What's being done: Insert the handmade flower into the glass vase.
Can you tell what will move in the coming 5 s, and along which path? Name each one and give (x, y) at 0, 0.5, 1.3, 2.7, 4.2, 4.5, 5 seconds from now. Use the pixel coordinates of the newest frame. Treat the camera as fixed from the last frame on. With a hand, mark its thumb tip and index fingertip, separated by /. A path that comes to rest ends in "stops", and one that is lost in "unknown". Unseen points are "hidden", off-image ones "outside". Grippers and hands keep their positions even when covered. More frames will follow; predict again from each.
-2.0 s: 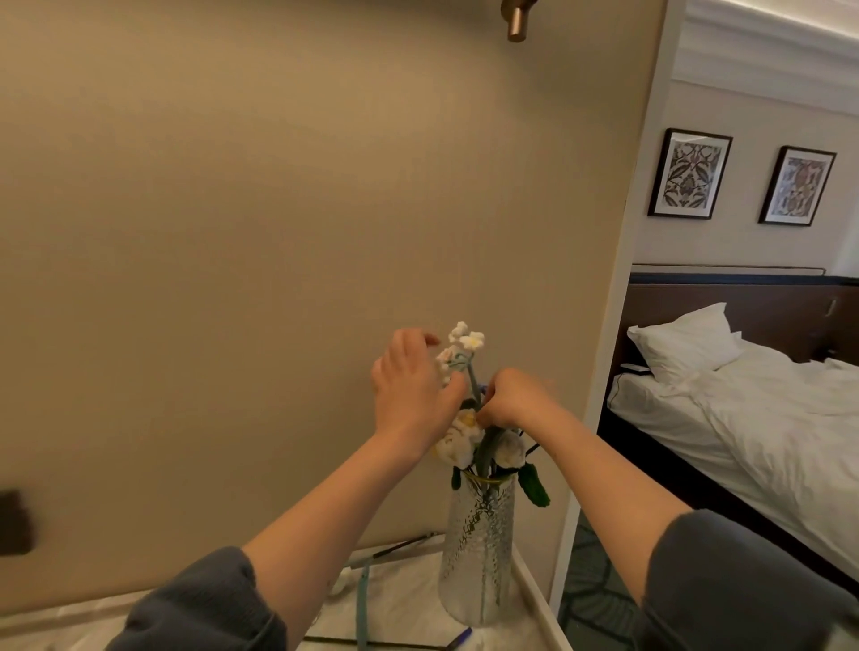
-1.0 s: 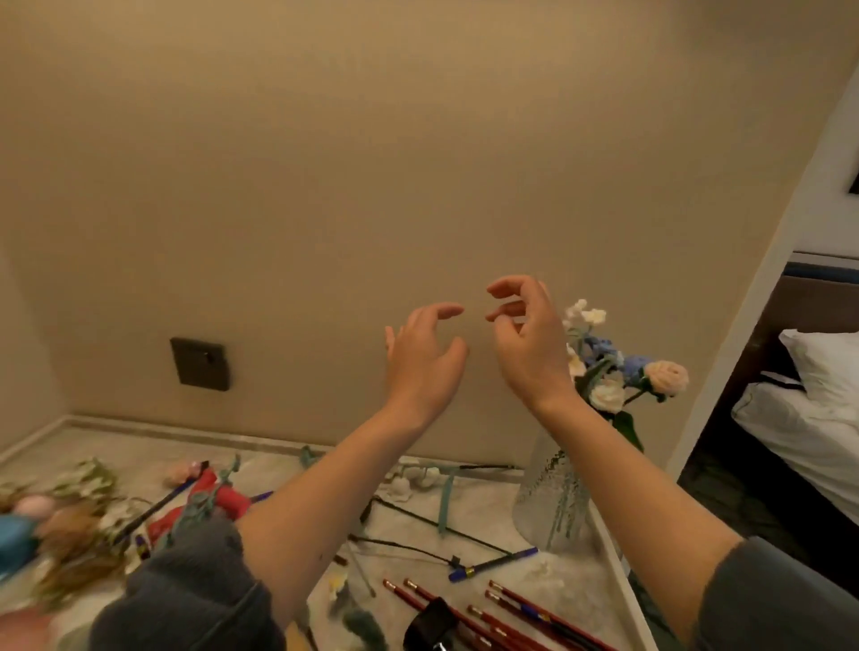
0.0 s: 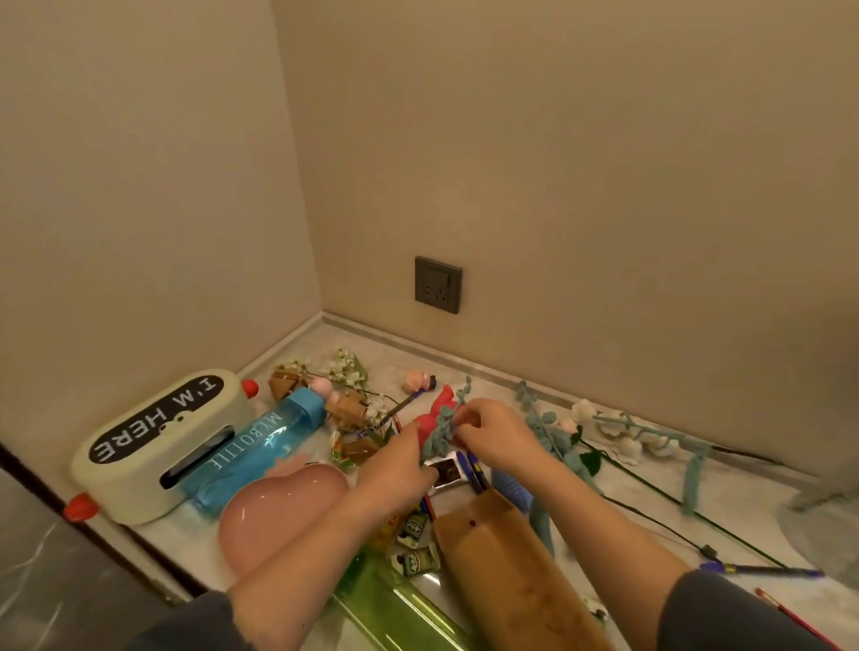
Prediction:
green crochet eucalyptus stem: (444, 427) (465, 372) outside outside outside outside outside
left hand: (437, 467)/(435, 430) (454, 392)/(461, 392) (787, 424)/(800, 417) outside outside outside (649, 398)/(677, 388)
right hand: (464, 428)/(456, 430) (463, 382)/(451, 395) outside outside outside outside (724, 425)/(737, 375)

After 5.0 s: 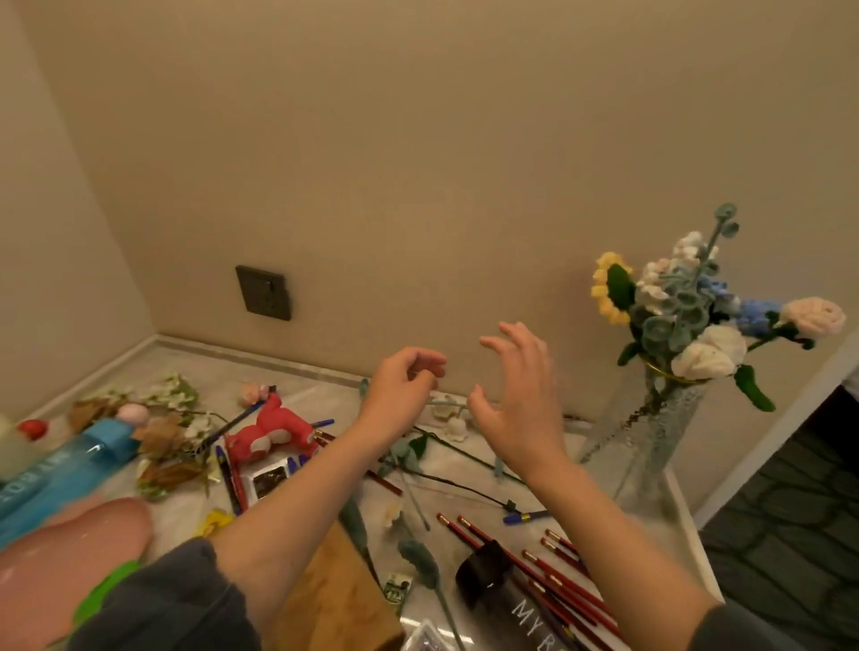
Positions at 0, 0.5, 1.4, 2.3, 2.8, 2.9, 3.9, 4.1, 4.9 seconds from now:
green crochet eucalyptus stem: (400, 456) (383, 431) (351, 372) (389, 349) (463, 303) (462, 293) (720, 218) (708, 239) (739, 265)
dark blue crochet tulip: hidden hidden (383, 344) (446, 362) (550, 348) (568, 338) outside outside (777, 254)
left hand: (426, 375)/(447, 362) (358, 434)/(381, 420) (397, 373)/(397, 410) (432, 377)/(428, 375) (492, 364)/(503, 352) (494, 354)/(508, 342) (681, 308)/(707, 303) (675, 325)/(699, 323) (706, 343)/(703, 340)
right hand: (475, 388)/(481, 343) (418, 473)/(412, 460) (427, 399)/(414, 395) (500, 425)/(487, 449) (601, 429)/(586, 457) (624, 422)/(610, 451) outside (839, 274)/(814, 305) (728, 341)/(717, 358)

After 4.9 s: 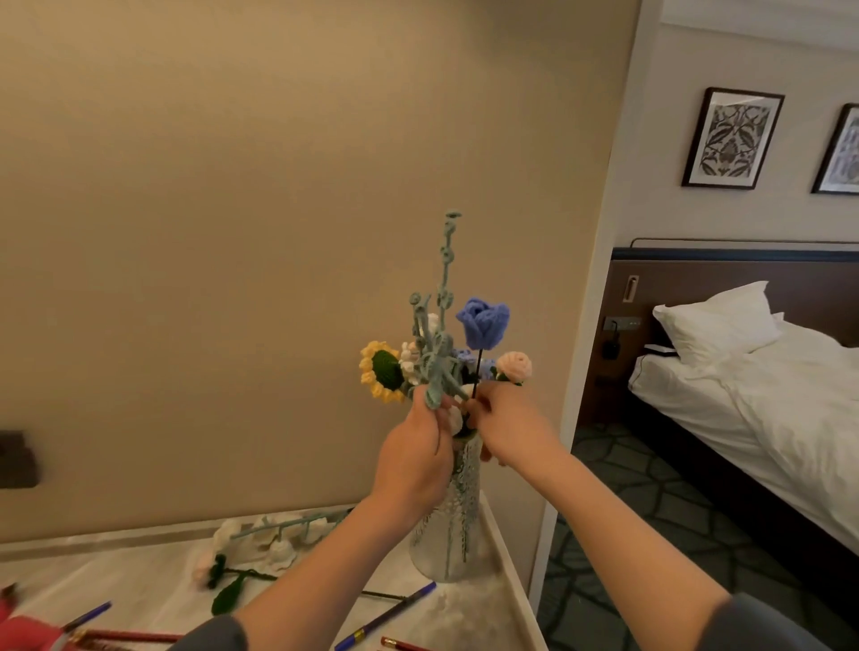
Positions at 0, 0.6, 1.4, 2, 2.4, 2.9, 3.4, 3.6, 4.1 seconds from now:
green crochet eucalyptus stem: (440, 342) (425, 338) (445, 316) (508, 318) (547, 313) (543, 327) (525, 313) (554, 282) (481, 271)
dark blue crochet tulip: (483, 323) (483, 379) (348, 366) stops
glass vase: (450, 517) (450, 517) (450, 517) (449, 520) (455, 522) (428, 518) (424, 533) (419, 526) (412, 531)
left hand: (447, 407)/(450, 403) (431, 402)/(446, 399) (433, 406)/(453, 390) (465, 463)/(412, 422) (484, 444)/(418, 424) (451, 456)/(424, 417) (458, 469)/(404, 432) (446, 464)/(414, 423) (419, 471)/(416, 433)
right hand: (472, 398)/(471, 413) (463, 411)/(466, 418) (452, 323)/(443, 327) (516, 327)/(511, 327) (554, 323)/(552, 324) (551, 330)/(549, 333) (535, 317)/(532, 322) (562, 292)/(558, 294) (497, 269)/(489, 273)

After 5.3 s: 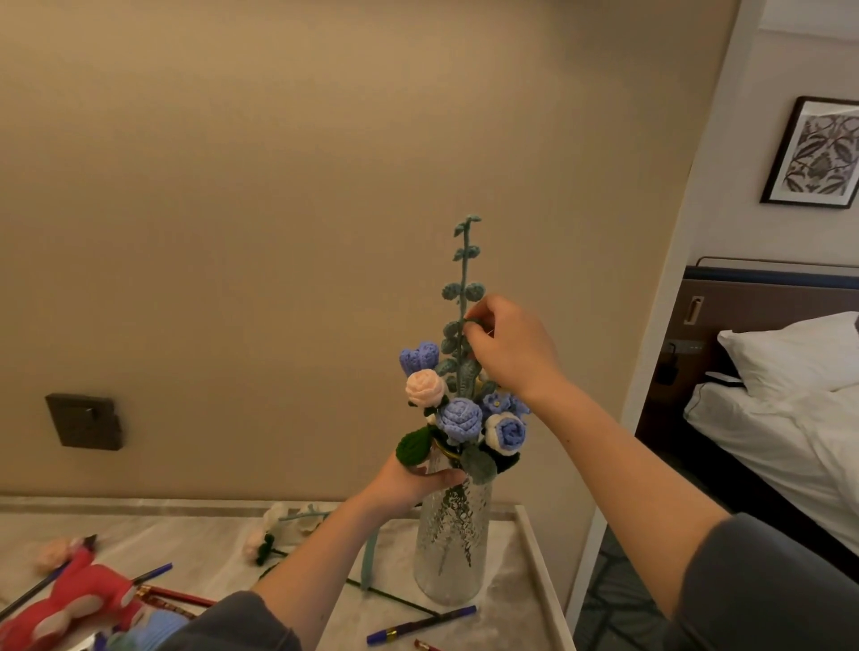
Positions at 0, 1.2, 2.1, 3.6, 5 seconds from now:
green crochet eucalyptus stem: (462, 319) (481, 301) (485, 338) (497, 323) (497, 323)
pink crochet rose: (256, 546) (256, 546) (256, 546) (256, 546) (246, 455)
white crochet bellflower stem: (293, 521) (293, 521) (293, 521) (293, 521) (324, 527)
left hand: (458, 476)/(459, 440) (447, 409)/(431, 382) (449, 421)/(432, 395) (210, 540)/(219, 524) (258, 486)/(276, 490)
right hand: (469, 320)/(465, 319) (490, 302)/(487, 301) (492, 361)/(486, 364) (256, 505)/(256, 499) (334, 516)/(336, 501)

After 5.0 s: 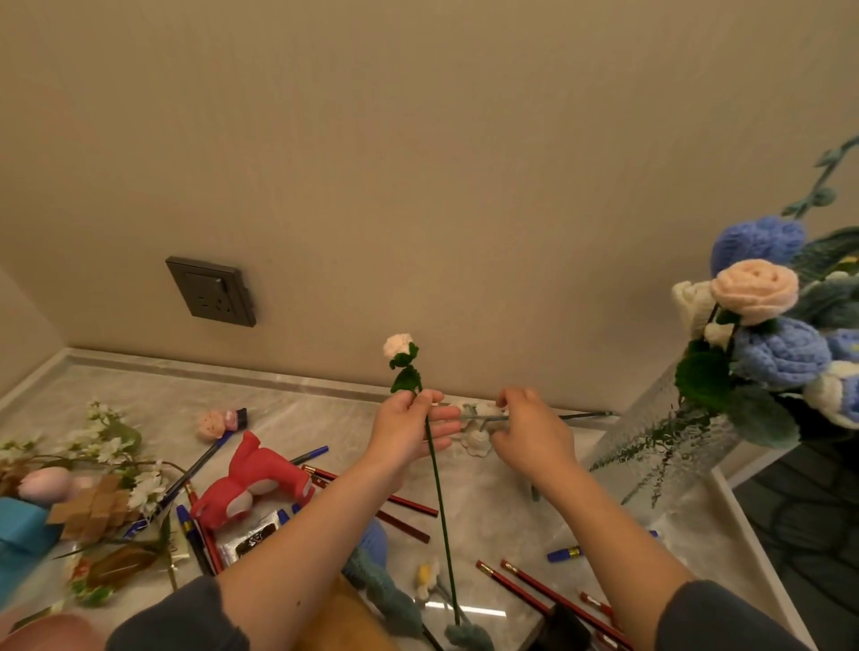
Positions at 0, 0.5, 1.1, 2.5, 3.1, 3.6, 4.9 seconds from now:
pink crochet rose: (399, 349) (368, 292) (583, 243) (838, 166) (829, 115) (773, 193) (802, 272)
white crochet bellflower stem: (472, 425) (461, 327) (779, 263) outside outside (845, 287) (805, 398)
left hand: (427, 391)/(445, 396) (404, 345)/(427, 355) (604, 345)/(632, 365) (801, 331)/(781, 263) (823, 308)/(791, 258) (789, 355)/(757, 303) (804, 405)/(821, 423)
right hand: (499, 425)/(497, 407) (502, 351)/(498, 355) (809, 335)/(770, 342) outside outside outside outside

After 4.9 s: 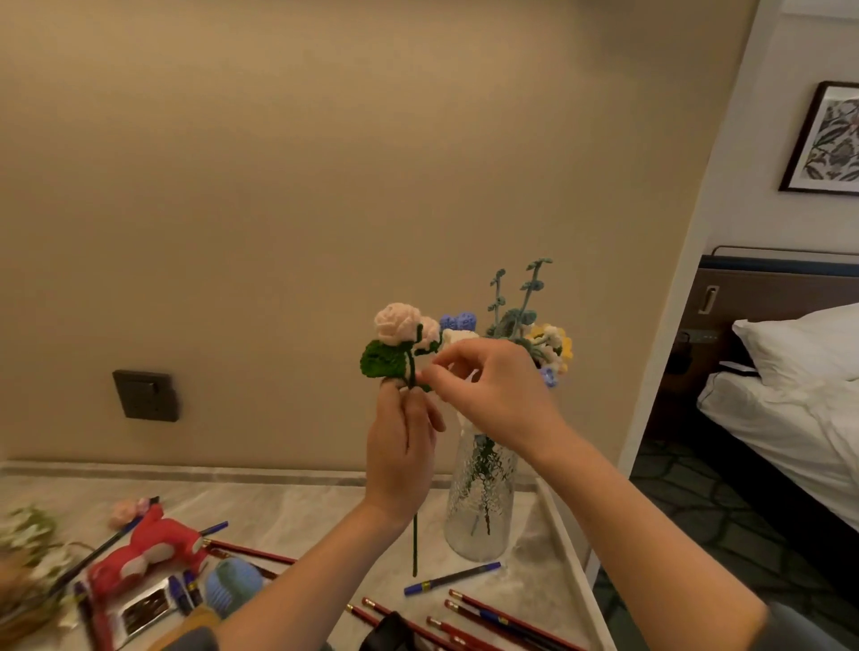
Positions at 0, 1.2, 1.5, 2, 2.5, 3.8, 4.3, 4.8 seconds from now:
pink crochet rose: (397, 323) (612, 172) (559, 243) (522, 341) (530, 345) hidden hidden hidden
light blue crochet tulip with small daisy: (234, 585) (234, 585) (234, 585) (234, 585) (234, 585) (214, 580) (220, 580) (251, 442)
left hand: (414, 383)/(430, 393) (482, 353)/(499, 317) (476, 355)/(496, 319) (481, 361)/(496, 318) (473, 376)/(483, 334) (242, 577)/(240, 544) (237, 583)/(213, 534) (238, 515)/(165, 497)
right hand: (427, 366)/(426, 374) (561, 236)/(561, 234) (533, 292)/(530, 291) (518, 372)/(528, 357) (532, 381)/(545, 339) (267, 647)/(292, 592) (278, 641)/(283, 638) (290, 511)/(291, 510)

